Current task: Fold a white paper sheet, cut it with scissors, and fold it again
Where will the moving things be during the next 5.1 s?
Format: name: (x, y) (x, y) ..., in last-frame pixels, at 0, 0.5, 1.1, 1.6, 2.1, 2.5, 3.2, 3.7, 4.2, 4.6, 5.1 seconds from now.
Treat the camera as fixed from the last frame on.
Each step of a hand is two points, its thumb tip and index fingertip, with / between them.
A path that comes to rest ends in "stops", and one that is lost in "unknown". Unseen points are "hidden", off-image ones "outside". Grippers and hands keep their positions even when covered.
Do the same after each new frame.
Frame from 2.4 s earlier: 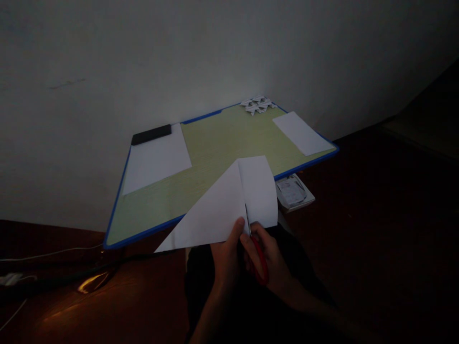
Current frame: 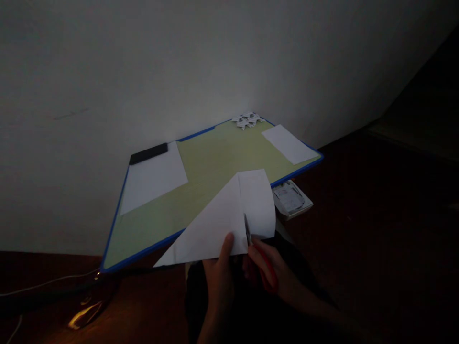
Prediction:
folded white paper sheet: (227, 218) (228, 217) (231, 214) (236, 209) stops
red-handled scissors: (255, 251) (254, 249) (255, 243) (256, 240) stops
left hand: (230, 237)/(226, 234) (231, 236)/(225, 232) (188, 269)/(193, 285) (235, 214)/(246, 201) (236, 218)/(246, 203) stops
right hand: (248, 245)/(244, 262) (245, 242)/(242, 246) (246, 238)/(245, 243) (246, 235)/(246, 239) (243, 236)/(244, 238) (245, 235)/(243, 235) (245, 233)/(242, 234) (245, 234)/(242, 235) (245, 235)/(245, 238) stops

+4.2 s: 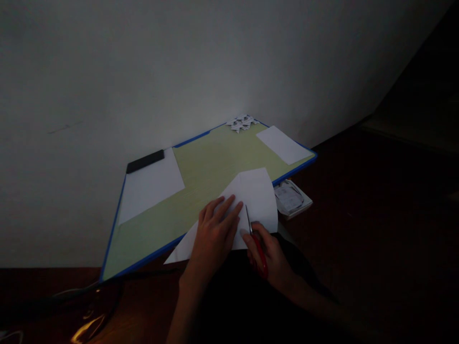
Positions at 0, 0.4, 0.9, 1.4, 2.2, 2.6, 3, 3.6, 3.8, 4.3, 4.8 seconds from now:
red-handled scissors: (255, 239) (255, 239) (255, 240) (255, 249) (263, 250) (261, 248) (256, 245) (251, 238) stops
left hand: (234, 220)/(244, 204) (234, 220)/(243, 205) (234, 220)/(243, 205) (234, 220)/(243, 204) (232, 225)/(241, 208) (231, 226)/(239, 209) (231, 227)/(239, 210) (231, 227)/(239, 213) stops
right hand: (244, 236)/(244, 239) (244, 234)/(244, 239) (244, 236)/(244, 240) (244, 245)/(243, 249) (257, 260)/(245, 246) (253, 250)/(241, 246) (249, 246)/(247, 255) (242, 238)/(246, 250) (241, 238)/(247, 249) (241, 233)/(247, 247) (240, 233)/(245, 245)

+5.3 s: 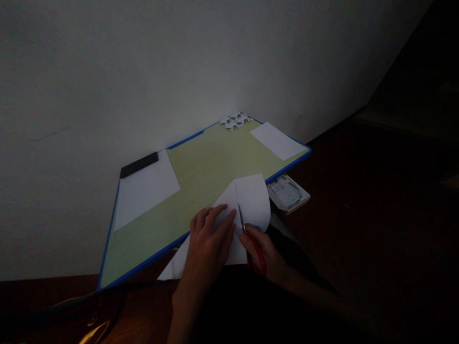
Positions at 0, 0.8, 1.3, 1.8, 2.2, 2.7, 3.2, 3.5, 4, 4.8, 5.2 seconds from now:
red-handled scissors: (247, 237) (248, 240) (248, 239) (249, 241) (260, 250) (257, 251) (260, 258) (266, 257) (255, 249) stops
left hand: (228, 227)/(237, 213) (228, 225)/(235, 211) (229, 225)/(234, 211) (228, 225)/(235, 211) (227, 224)/(234, 211) (224, 217)/(232, 207) (226, 220)/(233, 209) stops
right hand: (239, 235)/(243, 248) (239, 237)/(242, 249) (239, 238)/(241, 249) (238, 239)/(239, 249) (250, 254)/(244, 247) (251, 260)/(240, 250) (254, 276)/(243, 246) (270, 276)/(245, 248) (246, 253)/(234, 246) (238, 244)/(240, 241) (239, 246)/(242, 238)

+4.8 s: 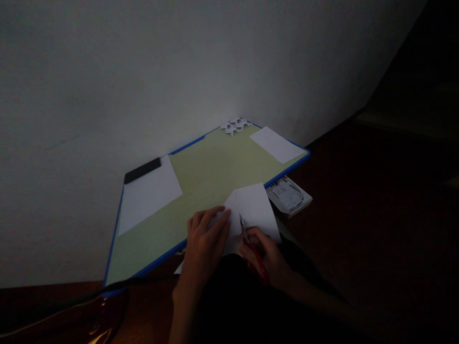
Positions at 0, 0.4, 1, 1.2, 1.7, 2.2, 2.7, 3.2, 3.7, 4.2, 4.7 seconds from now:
folded white paper sheet: (234, 222) (233, 220) (233, 219) (232, 216) (234, 218) (227, 231) (230, 226) (228, 230) (230, 245) stops
red-handled scissors: (252, 247) (253, 248) (253, 242) (250, 240) (253, 245) (260, 250) (264, 252) (263, 254) (264, 254) (259, 252) (256, 253)
left hand: (225, 224)/(232, 213) (224, 223)/(231, 213) (225, 224)/(231, 213) (226, 223)/(229, 207) (221, 231)/(219, 213) (220, 240)/(220, 235) (225, 237)/(221, 234) (230, 232)/(226, 235) (231, 234)/(226, 237) stops
right hand: (238, 247)/(241, 244) (239, 249)/(242, 240) (240, 243)/(240, 237) (239, 245)/(241, 240) (241, 261)/(241, 236) (251, 278)/(244, 240) (252, 278)/(250, 246) (253, 282)/(257, 248) (259, 281)/(257, 248) (258, 272)/(254, 250) (248, 277)/(252, 250)

